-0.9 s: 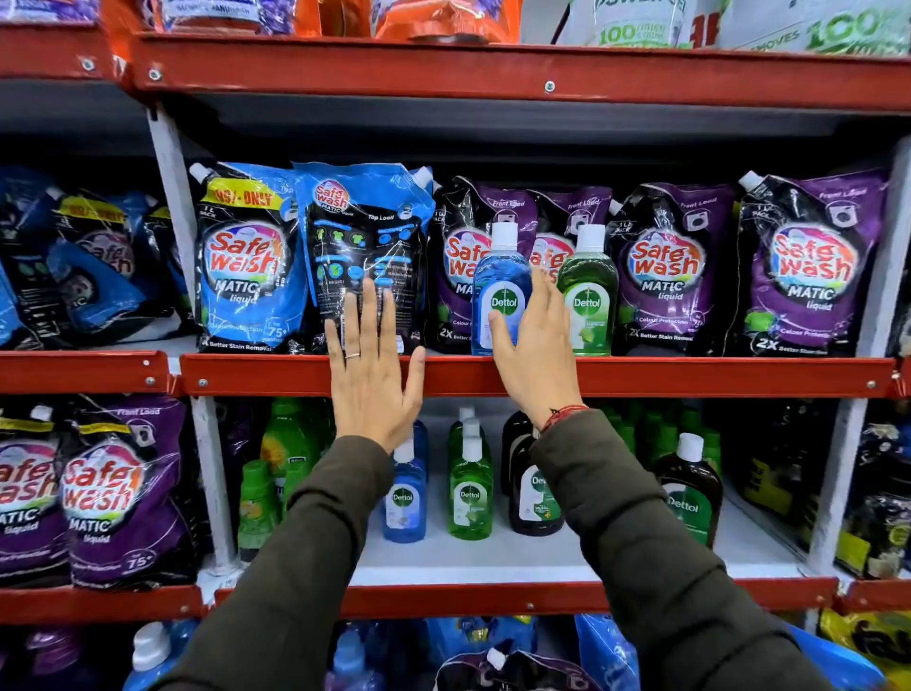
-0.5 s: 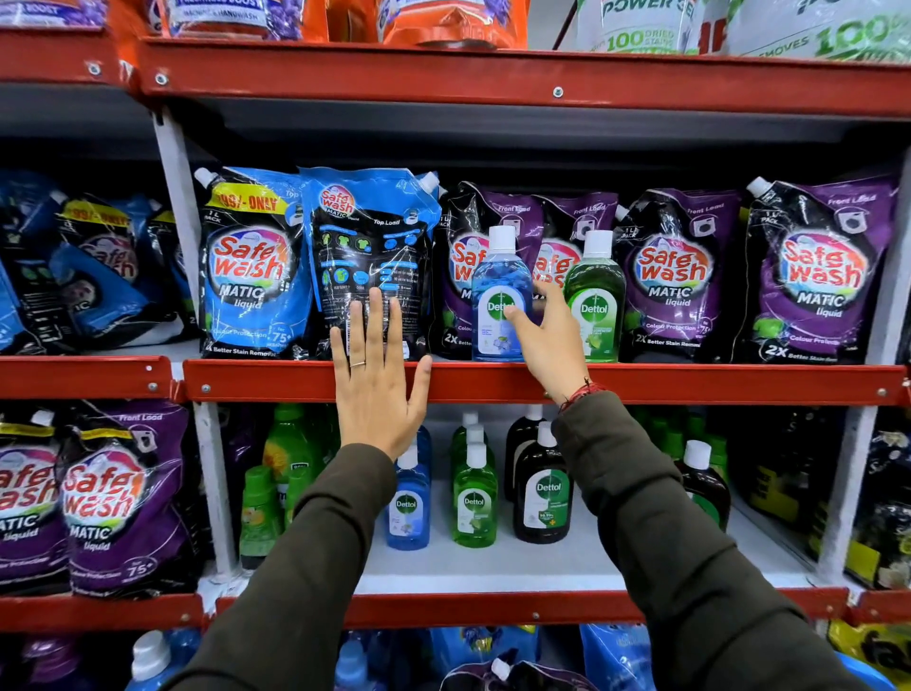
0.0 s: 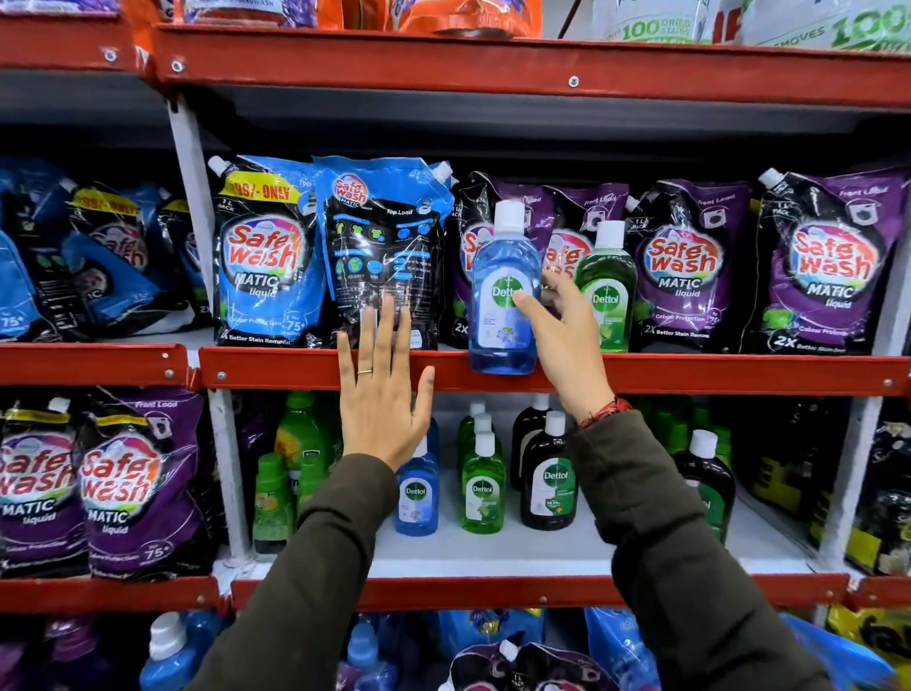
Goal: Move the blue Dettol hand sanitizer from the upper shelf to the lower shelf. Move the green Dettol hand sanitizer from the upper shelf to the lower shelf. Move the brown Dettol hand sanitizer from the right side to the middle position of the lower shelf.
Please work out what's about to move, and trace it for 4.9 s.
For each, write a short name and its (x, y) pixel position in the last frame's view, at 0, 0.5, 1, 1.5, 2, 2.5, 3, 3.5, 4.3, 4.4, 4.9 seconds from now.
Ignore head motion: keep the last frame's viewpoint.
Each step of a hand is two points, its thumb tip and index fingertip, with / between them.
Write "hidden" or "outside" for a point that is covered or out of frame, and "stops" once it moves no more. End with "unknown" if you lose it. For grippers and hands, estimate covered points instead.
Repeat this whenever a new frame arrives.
blue Dettol bottle: (504, 296) (449, 461) (420, 514) (412, 517) stops
green Dettol bottle: (606, 292) (606, 292) (606, 292) (606, 292) (606, 292) (604, 293) (605, 281) (580, 348) (496, 514) stops
left hand: (424, 366)/(395, 310) (392, 493)/(373, 443) (380, 566)/(368, 530) (381, 564)/(368, 528) (434, 487)/(414, 440) (506, 382)/(481, 328) (508, 382)/(481, 329) (491, 422)/(472, 369) (474, 603)/(454, 554) (475, 607)/(453, 559) (479, 607)/(456, 563)
right hand: (521, 292)/(531, 272) (464, 468)/(472, 438) (432, 523)/(443, 500) (424, 529)/(434, 504) (496, 469)/(508, 438) (618, 320)/(636, 281) (623, 291)/(628, 275) (597, 355)/(602, 331) (513, 523)/(520, 502) (510, 525)/(517, 503) (526, 518)/(535, 493)

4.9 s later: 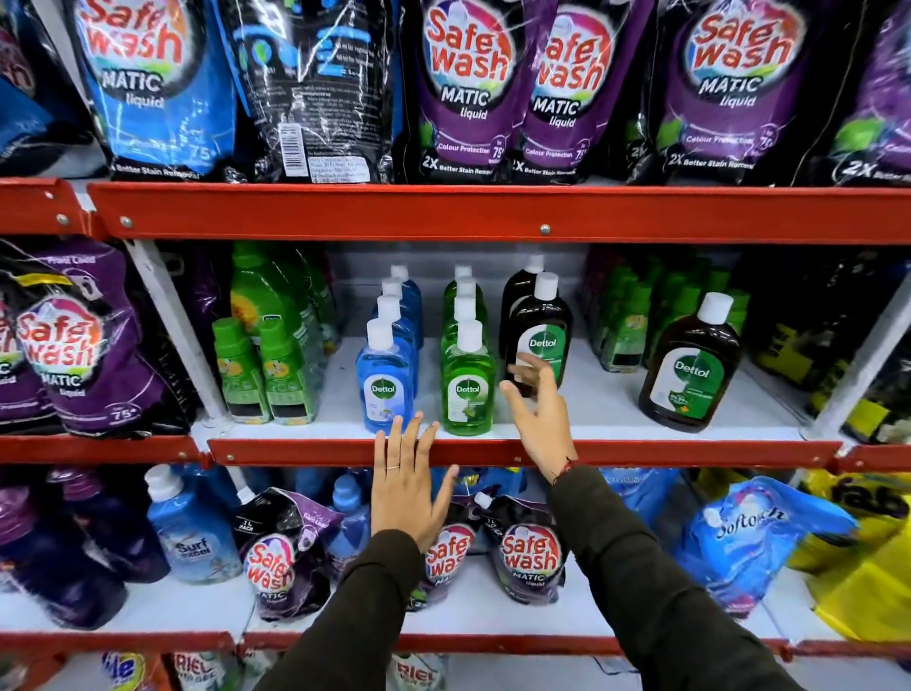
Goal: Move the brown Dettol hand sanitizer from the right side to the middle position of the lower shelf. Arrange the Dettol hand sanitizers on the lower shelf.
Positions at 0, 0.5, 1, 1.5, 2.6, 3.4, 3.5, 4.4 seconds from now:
brown Dettol bottle: (690, 368) (690, 368) (659, 361) (556, 369) (569, 374) (554, 376) stops
left hand: (452, 464)/(432, 425) (455, 462)/(428, 426) (457, 463)/(429, 428) (457, 462)/(428, 428) (558, 388)/(514, 358) (448, 371)/(440, 361) (447, 372)/(440, 360) (376, 378)/(392, 379)
right hand: (504, 384)/(516, 360) (695, 358)/(760, 354) (644, 367)/(662, 348) (550, 379)/(562, 354) (600, 371)/(582, 358) (497, 380)/(486, 371) (497, 381)/(485, 373) (414, 386)/(419, 382)

